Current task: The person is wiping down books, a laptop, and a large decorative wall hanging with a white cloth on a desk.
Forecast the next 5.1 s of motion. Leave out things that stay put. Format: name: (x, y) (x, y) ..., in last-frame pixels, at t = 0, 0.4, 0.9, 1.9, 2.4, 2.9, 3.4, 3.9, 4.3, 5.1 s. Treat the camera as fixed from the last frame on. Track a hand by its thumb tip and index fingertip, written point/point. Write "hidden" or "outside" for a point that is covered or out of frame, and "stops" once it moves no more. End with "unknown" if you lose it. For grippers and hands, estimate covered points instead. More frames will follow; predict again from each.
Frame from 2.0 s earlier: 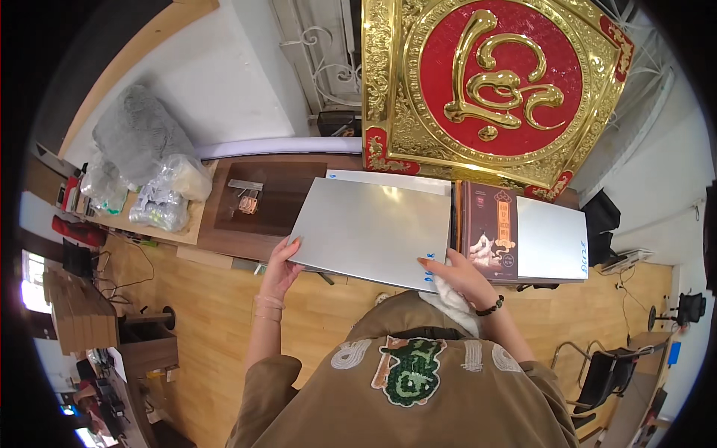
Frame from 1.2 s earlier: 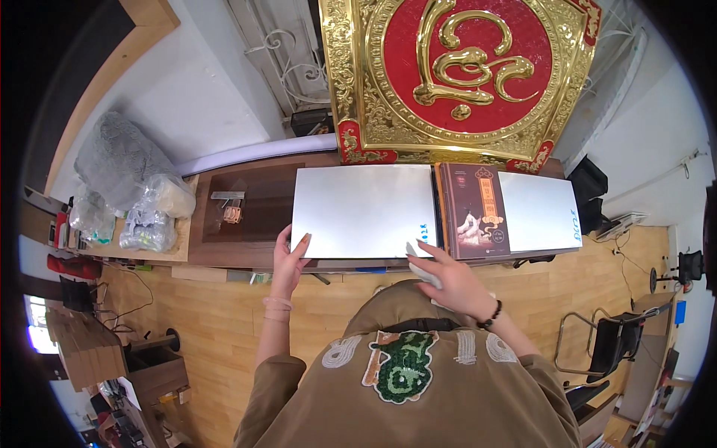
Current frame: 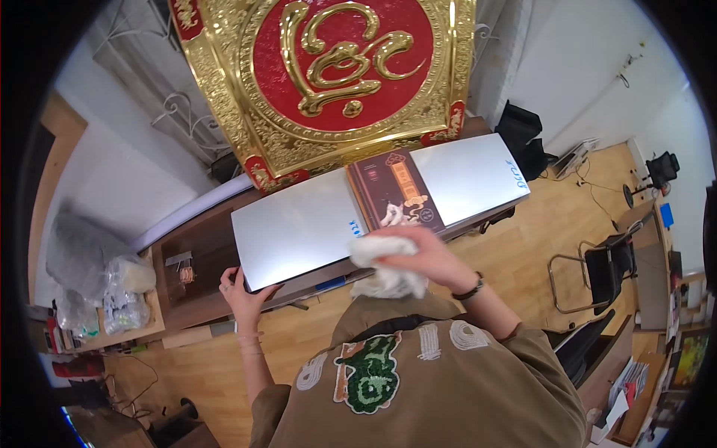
white cloth: (384, 264) (496, 212) (475, 176) (450, 173) (486, 156) (481, 192) (459, 198) (434, 163) (455, 164) (506, 187)
left hand: (274, 285)/(245, 267) (271, 287)/(239, 268) (460, 239)/(453, 205) (471, 223)/(431, 200) (471, 224)/(436, 200) (469, 226)/(437, 202) (472, 227)/(437, 202) (479, 229)/(433, 203) (478, 228)/(433, 201) (447, 231)/(423, 211)
right hand: (383, 262)/(370, 238) (535, 182)/(519, 172) (467, 183)/(473, 160) (447, 184)/(437, 166) (482, 165)/(477, 146) (486, 191)/(476, 174) (460, 199)/(445, 185) (434, 176)/(422, 158) (454, 175)/(446, 157) (510, 213)/(508, 178)

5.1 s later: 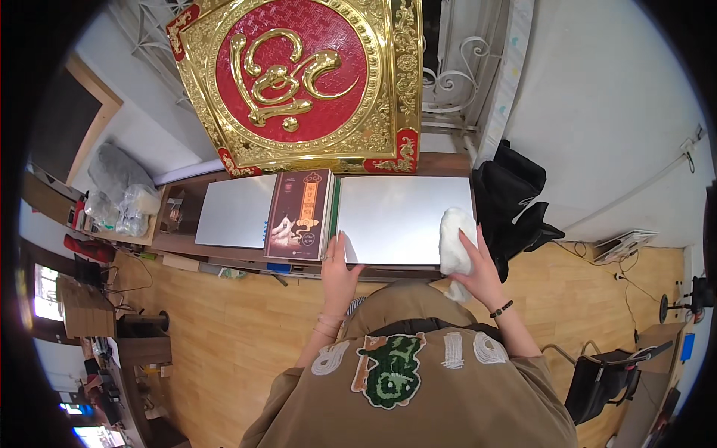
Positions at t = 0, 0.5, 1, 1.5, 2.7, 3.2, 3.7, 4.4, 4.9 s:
silver panel with large blue writing: (406, 220) (407, 234) (417, 205) (399, 181) (383, 185) (380, 184) (381, 185) hidden hidden
white cloth: (455, 244) (475, 249) (498, 178) (460, 159) (367, 209) (437, 214) (427, 196) (429, 174) (368, 200)
left hand: (364, 264)/(340, 235) (361, 283)/(345, 255) (364, 233)/(356, 217) (347, 215)/(342, 198) (314, 173)/(333, 163) stops
right hand: (450, 276)/(461, 233) (481, 277)/(481, 244) (515, 161)/(512, 161) (463, 158)/(473, 144) (379, 228)/(369, 204) (420, 217)/(452, 202) (410, 206)/(441, 189) (435, 171)/(452, 149) (381, 212)/(378, 185)

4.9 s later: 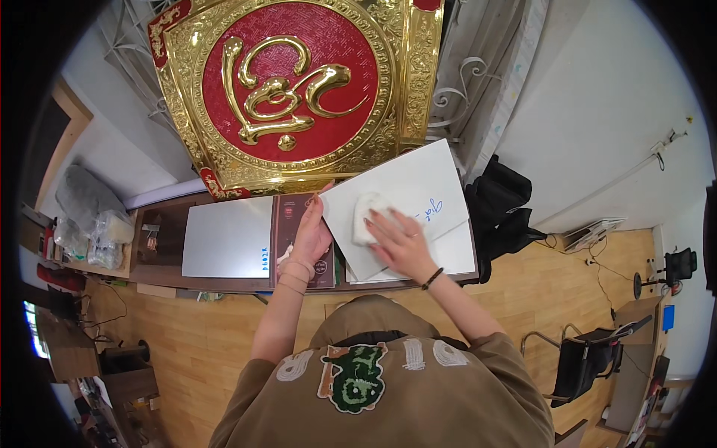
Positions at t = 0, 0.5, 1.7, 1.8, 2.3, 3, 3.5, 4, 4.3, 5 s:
silver panel with large blue writing: hidden (394, 207) (392, 209) (394, 208) (394, 208) (395, 206) (395, 205) (394, 204) (395, 206) (436, 243)
white cloth: (373, 220) (390, 168) (337, 239) (334, 220) (410, 204) (439, 206) (430, 188) (377, 183) (391, 164) (482, 282)
right hand: (386, 231)/(384, 205) (370, 208)/(361, 186) (352, 253)/(333, 244) (354, 237)/(336, 227) (390, 239)/(384, 220) (424, 231)/(436, 206) (426, 203)/(436, 181) (402, 197)/(398, 171) (402, 190)/(404, 162) (498, 249)/(486, 238)

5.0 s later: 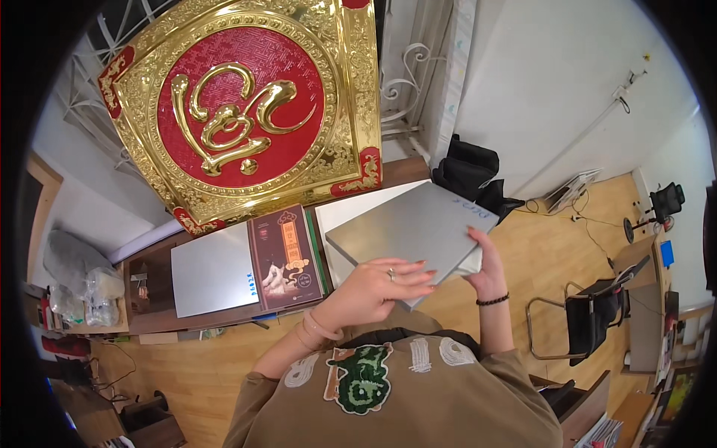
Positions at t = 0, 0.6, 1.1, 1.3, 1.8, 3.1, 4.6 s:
silver panel with large blue writing: (412, 235) (387, 215) (316, 230) (306, 247) (268, 258) (202, 286) (227, 269)
white cloth: (468, 263) (464, 266) (348, 304) (335, 229) (221, 327) (235, 326) (251, 320)
left hand: (389, 295)/(430, 287) (350, 311)/(356, 273) (341, 332)/(331, 290) (336, 346)/(321, 299) (279, 352)/(269, 307) (173, 317)/(176, 317) (186, 280)/(189, 272)
right hand: (477, 228)/(463, 219) (476, 224)/(464, 207) (397, 290)/(351, 287) (369, 259)/(327, 247) (262, 304)/(210, 310) (237, 308)/(229, 318) (256, 301)/(248, 305)

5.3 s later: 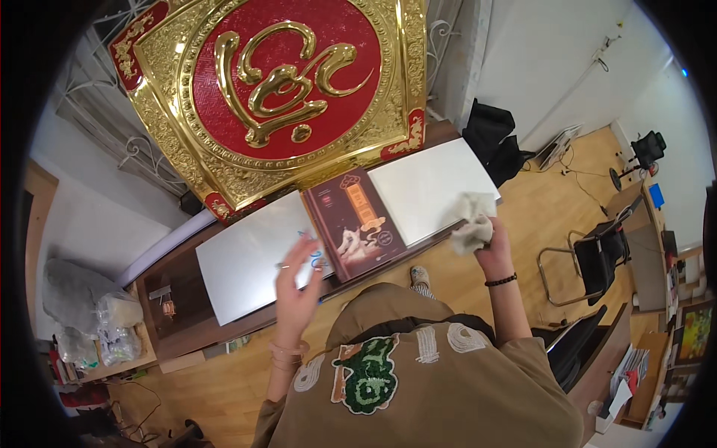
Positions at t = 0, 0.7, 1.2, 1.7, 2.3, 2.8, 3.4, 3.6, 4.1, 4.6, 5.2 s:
white cloth: (474, 222) (420, 210) (383, 190) (404, 181) (436, 199) (458, 160) (428, 215) (428, 159) (406, 220) (420, 210) (457, 166)
left hand: (318, 270)/(314, 243) (431, 233)/(395, 211) (432, 237)/(376, 223) (435, 238)/(374, 225) (435, 244)/(381, 222) stops
right hand: (481, 216)/(474, 204) (438, 209)/(415, 200) (405, 198)/(383, 197) (421, 195)/(399, 193) (459, 194)/(441, 195) (469, 172)/(453, 160) (452, 203)/(434, 203) (439, 183)/(420, 173) (416, 226)/(396, 218) (434, 217)/(418, 203) (460, 187)/(454, 165)

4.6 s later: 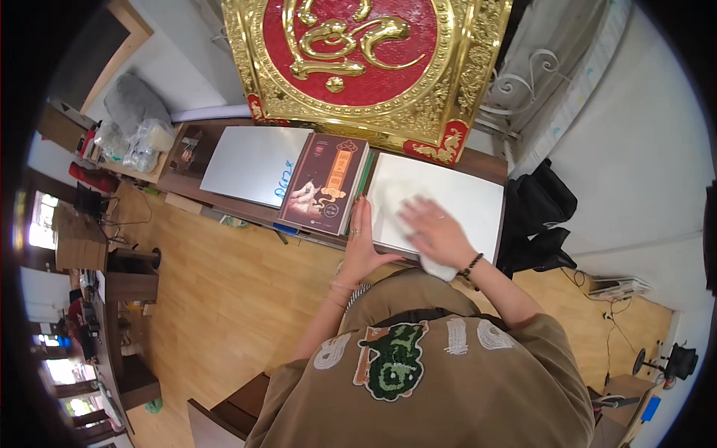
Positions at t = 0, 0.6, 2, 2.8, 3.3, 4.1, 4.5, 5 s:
white panel with label on back: (437, 206) (437, 206) (439, 179) (436, 166) (431, 168) (433, 167) (437, 168) (430, 170)
white cloth: (406, 218) (480, 210) (555, 175) (383, 205) (452, 174) (416, 157) (388, 173) (453, 170)
left hand: (400, 258)/(366, 200) (397, 257)/(357, 203) (381, 190)/(383, 176) (361, 166)/(371, 170) (364, 168)/(363, 172) (364, 168)/(361, 172) (355, 169)/(360, 171) (343, 164)/(363, 168)
right hand: (414, 235)/(407, 211) (467, 231)/(477, 206) (559, 177)/(563, 170) (403, 225)/(398, 190) (430, 200)/(452, 176) (429, 190)/(434, 160) (403, 217)/(388, 190) (440, 203)/(452, 175)

